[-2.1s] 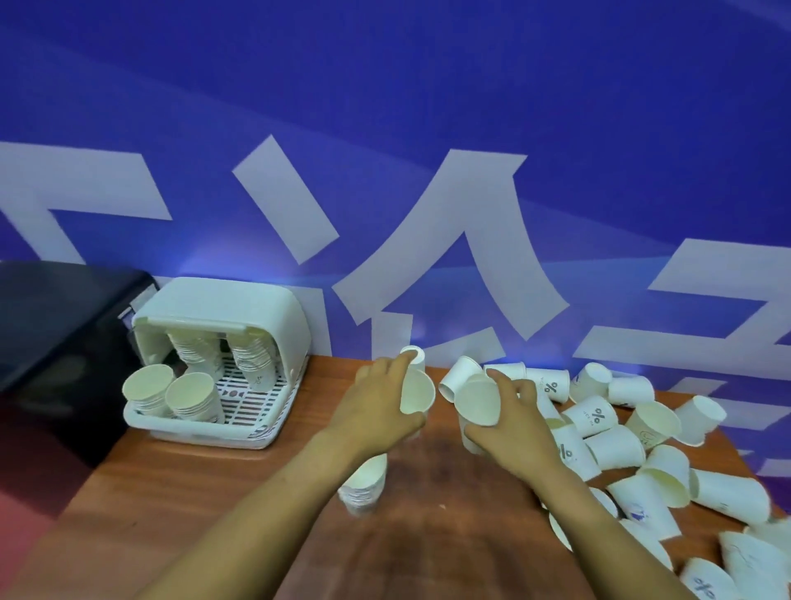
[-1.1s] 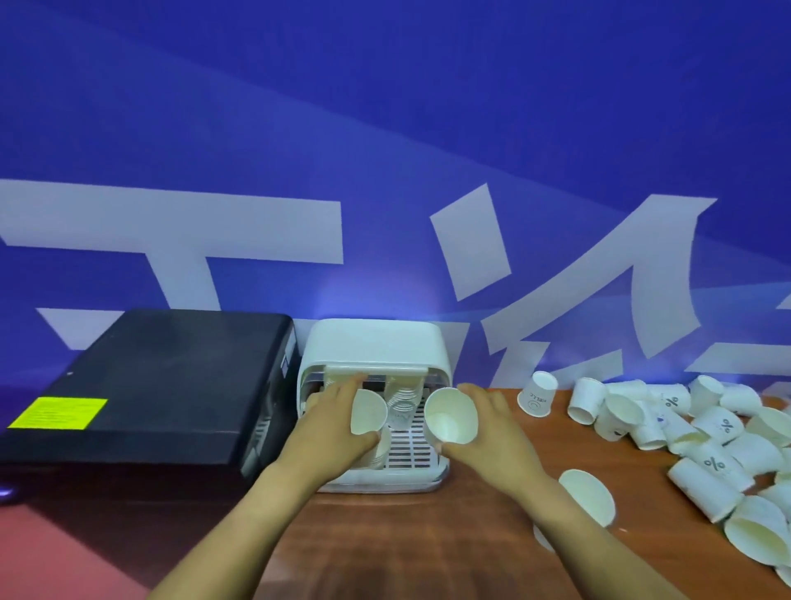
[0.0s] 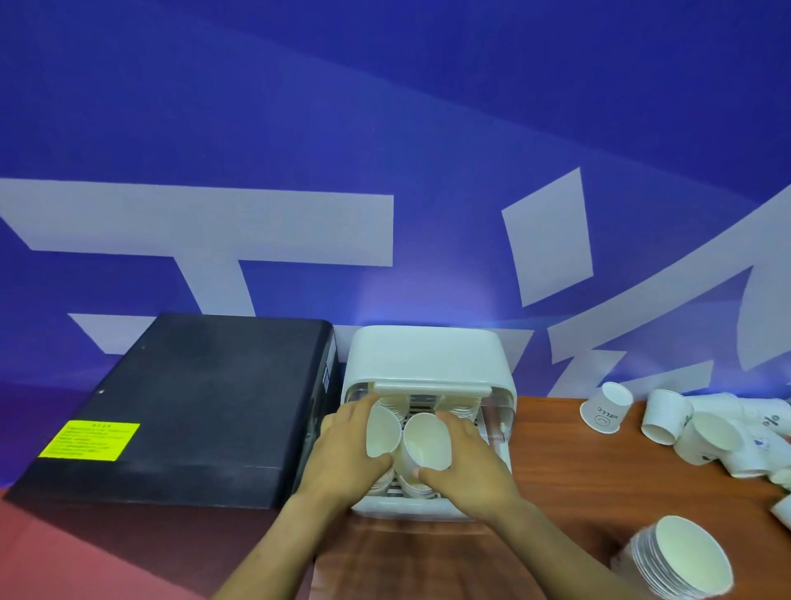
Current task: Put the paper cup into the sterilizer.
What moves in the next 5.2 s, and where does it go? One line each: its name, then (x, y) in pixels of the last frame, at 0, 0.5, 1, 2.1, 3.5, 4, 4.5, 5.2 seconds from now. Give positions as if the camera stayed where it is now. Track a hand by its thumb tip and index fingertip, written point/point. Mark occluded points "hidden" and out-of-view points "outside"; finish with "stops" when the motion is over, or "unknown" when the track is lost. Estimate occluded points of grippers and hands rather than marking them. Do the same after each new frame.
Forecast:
white paper cup: (383, 435) (384, 452) (387, 463) (375, 461) stops
white paper cup: (424, 447) (430, 453) (421, 465) stops
white paper cup: (708, 439) (708, 439) (708, 439) (708, 439) (716, 435) (723, 437) (760, 447) (771, 436)
white paper cup: (746, 455) (746, 455) (746, 455) (746, 455) (733, 445) (734, 452) (756, 448) outside
left hand: (389, 450)/(378, 387) (392, 466)/(379, 425) (404, 473)/(392, 418) outside/(781, 476) (736, 452)/(698, 403) (743, 451)/(702, 408) outside/(738, 419) outside/(738, 395)
right hand: (407, 463)/(431, 406) (423, 469)/(437, 408) (440, 488)/(448, 433) outside (730, 432)/(725, 407) (730, 436)/(734, 417) (771, 457)/(768, 424) outside

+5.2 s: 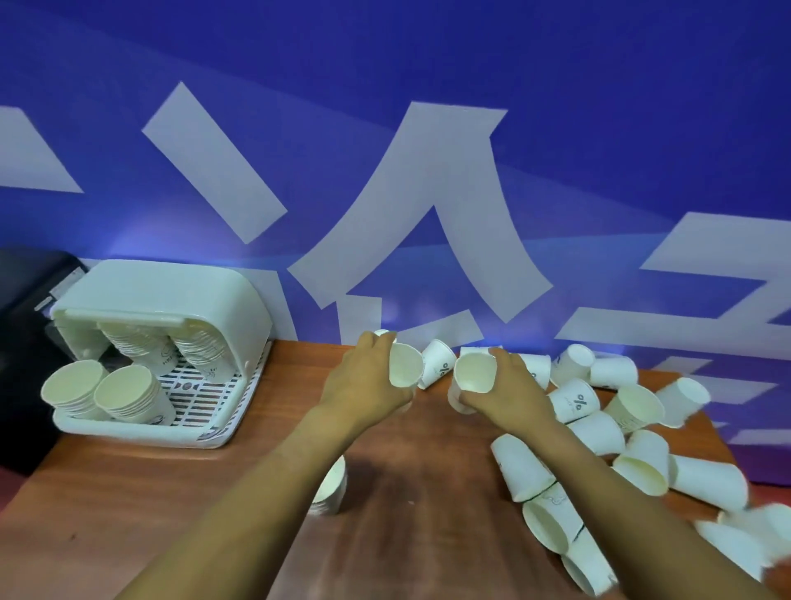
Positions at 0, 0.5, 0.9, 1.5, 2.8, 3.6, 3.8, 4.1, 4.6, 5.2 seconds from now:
white paper cup: (404, 367) (342, 380) (265, 404) (43, 360) (78, 383) (71, 385) stops
white paper cup: (472, 380) (436, 412) (385, 418) (156, 353) (123, 390) stops
left hand: (413, 393)/(395, 331) (344, 407)/(340, 329) (268, 434)/(264, 355) (43, 379)/(58, 315) (73, 404)/(86, 348) (160, 448)/(184, 412) (296, 520)/(313, 476) (392, 598)/(400, 542) (485, 557)/(480, 503) (573, 535)/(544, 494)
right hand: (454, 393)/(478, 359) (407, 427)/(444, 390) (356, 445)/(401, 383) (131, 378)/(186, 312) (87, 405)/(152, 366) (214, 462)/(225, 443) (346, 529)/(357, 505) (462, 587)/(469, 558) (571, 582)/(569, 542) (627, 565)/(596, 510)

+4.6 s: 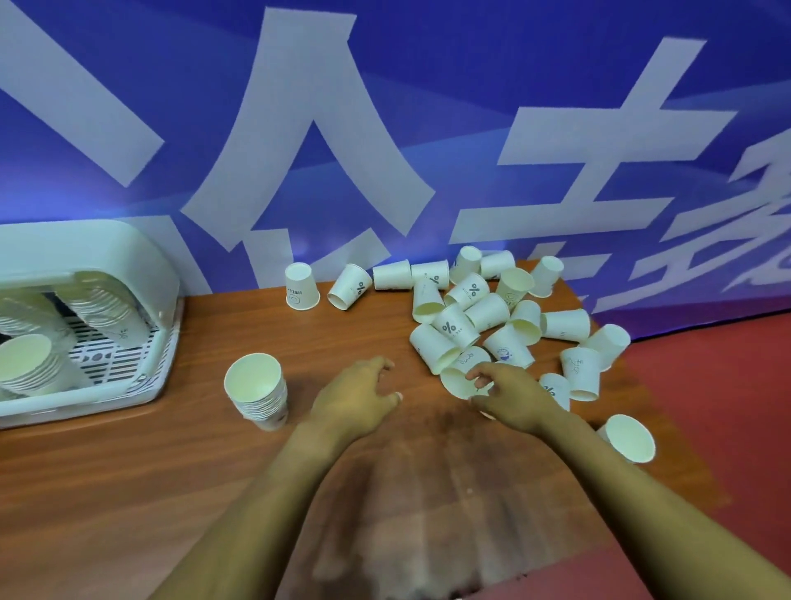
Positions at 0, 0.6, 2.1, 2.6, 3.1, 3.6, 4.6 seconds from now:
white paper cup with a drawing: (465, 371) (469, 371) (299, 332) (174, 333) (36, 339) outside outside
white paper cup with lettering: (501, 390) (497, 393) (367, 344) (286, 329) (150, 302) outside outside
left hand: (402, 392)/(395, 361) (474, 378)/(451, 359) (300, 336)/(284, 285) (176, 337)/(170, 289) (39, 340)/(36, 289) outside outside
right hand: (469, 397)/(466, 375) (514, 389)/(490, 361) (361, 350)/(368, 300) (262, 327)/(287, 282) (140, 301)/(171, 241) outside outside/(3, 310)

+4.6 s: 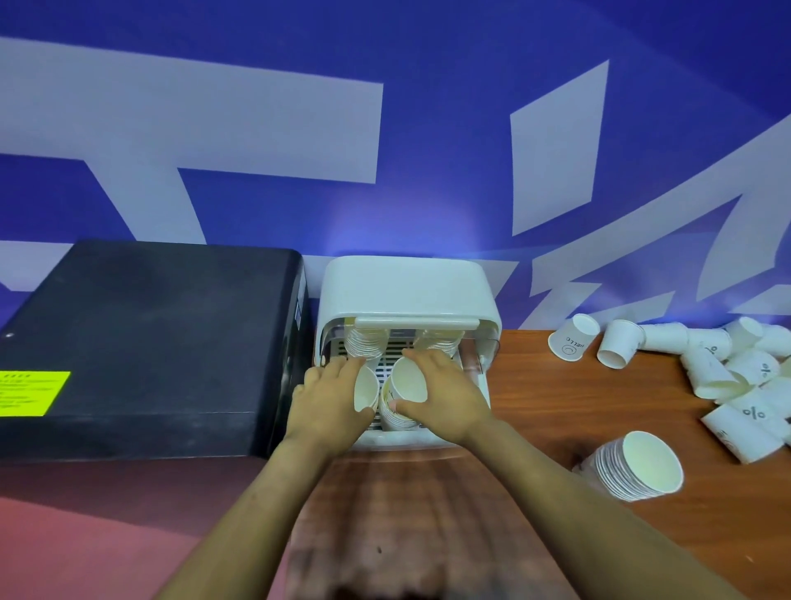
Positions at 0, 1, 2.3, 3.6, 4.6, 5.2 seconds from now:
white paper cup: (739, 433) (739, 433) (739, 433) (742, 448) (720, 404) (571, 402)
white paper cup with percent sign: (763, 414) (763, 414) (765, 409) (728, 417) (751, 409) (678, 388)
left hand: (372, 402)/(362, 353) (562, 419)/(552, 382) (785, 458)/(773, 414) (755, 455)/(742, 418) (773, 441)/(744, 388) (629, 432)/(585, 375)
right hand: (390, 398)/(405, 344) (577, 438)/(564, 402) outside (761, 406)/(751, 370) outside (725, 420)/(705, 365)

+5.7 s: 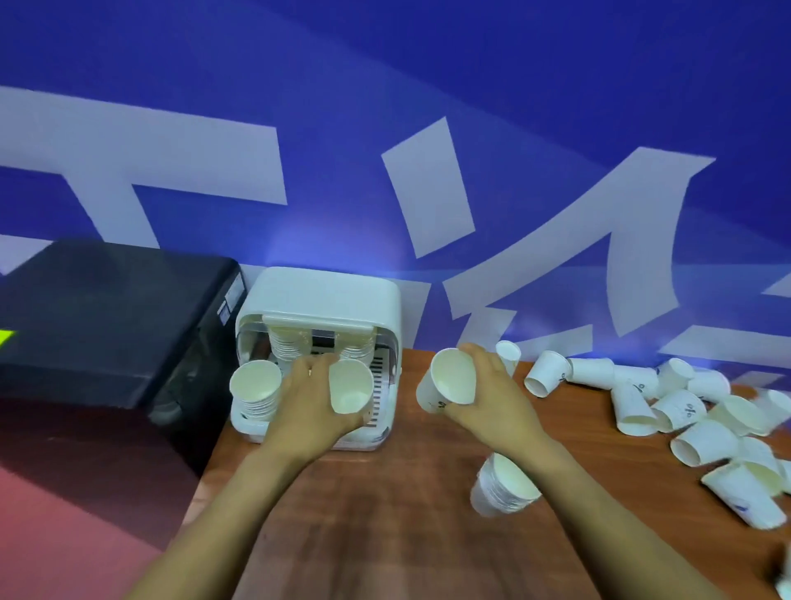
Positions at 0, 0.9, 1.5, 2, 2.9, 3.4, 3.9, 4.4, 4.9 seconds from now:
white paper cup: (350, 387) (260, 368) (269, 384) (271, 382) (252, 382) stops
white paper cup with percent sign: (446, 380) (316, 376) (307, 388) stops
white paper cup with round logo: (507, 356) (507, 356) (507, 356) (507, 356) (507, 356) (507, 356) (506, 359) (517, 348) (491, 361)
left hand: (371, 412)/(341, 354) (261, 381)/(246, 329) (265, 402)/(254, 350) (271, 393)/(265, 345) (515, 394)/(510, 360) (520, 366)/(518, 333) (515, 368)/(510, 337) (526, 353)/(504, 332) (511, 393)/(482, 359)
right hand: (441, 402)/(456, 344) (301, 396)/(324, 340) (283, 405)/(317, 353) (303, 399)/(324, 355) (564, 396)/(557, 382) (591, 375)/(571, 351) (563, 371)/(535, 350) (568, 376)/(556, 340) (566, 388)/(572, 350)

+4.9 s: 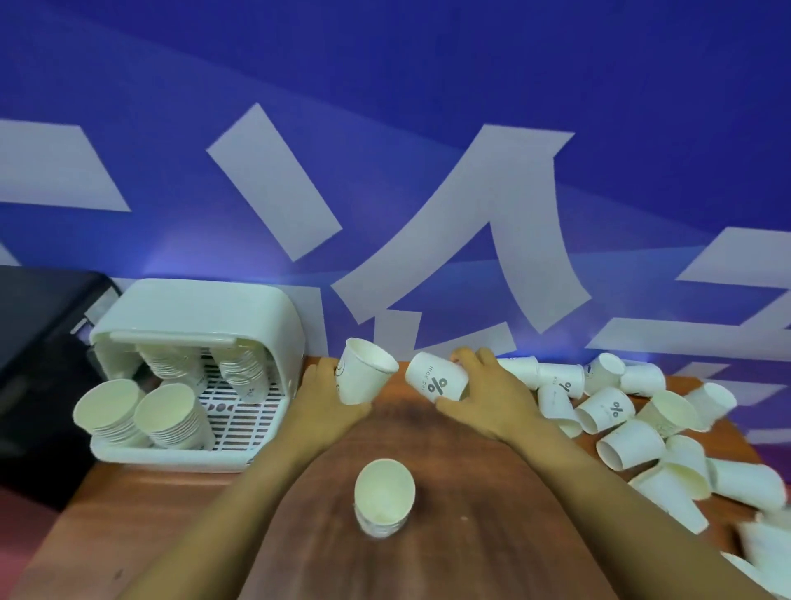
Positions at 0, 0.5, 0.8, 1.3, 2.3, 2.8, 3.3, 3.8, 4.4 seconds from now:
white paper cup with round logo: (365, 371) (231, 386) (151, 395) (86, 379) (141, 408) (117, 400) (105, 404) (105, 404) hidden
white paper cup with percent sign: (436, 377) (322, 409) (263, 420) (186, 385) (182, 413) (173, 410) stops
left hand: (372, 406)/(348, 370) (234, 420)/(205, 375) (111, 422)/(139, 385) (51, 412)/(48, 353) (106, 431)/(109, 375) (79, 412)/(89, 360) (110, 499)/(136, 473) outside outside/(587, 599)
right hand: (433, 398)/(448, 354) (291, 429)/(330, 371) (217, 447)/(263, 392) (135, 409)/(185, 345) (125, 435)/(181, 374) (131, 431)/(164, 384) (183, 498)/(200, 474) outside outside

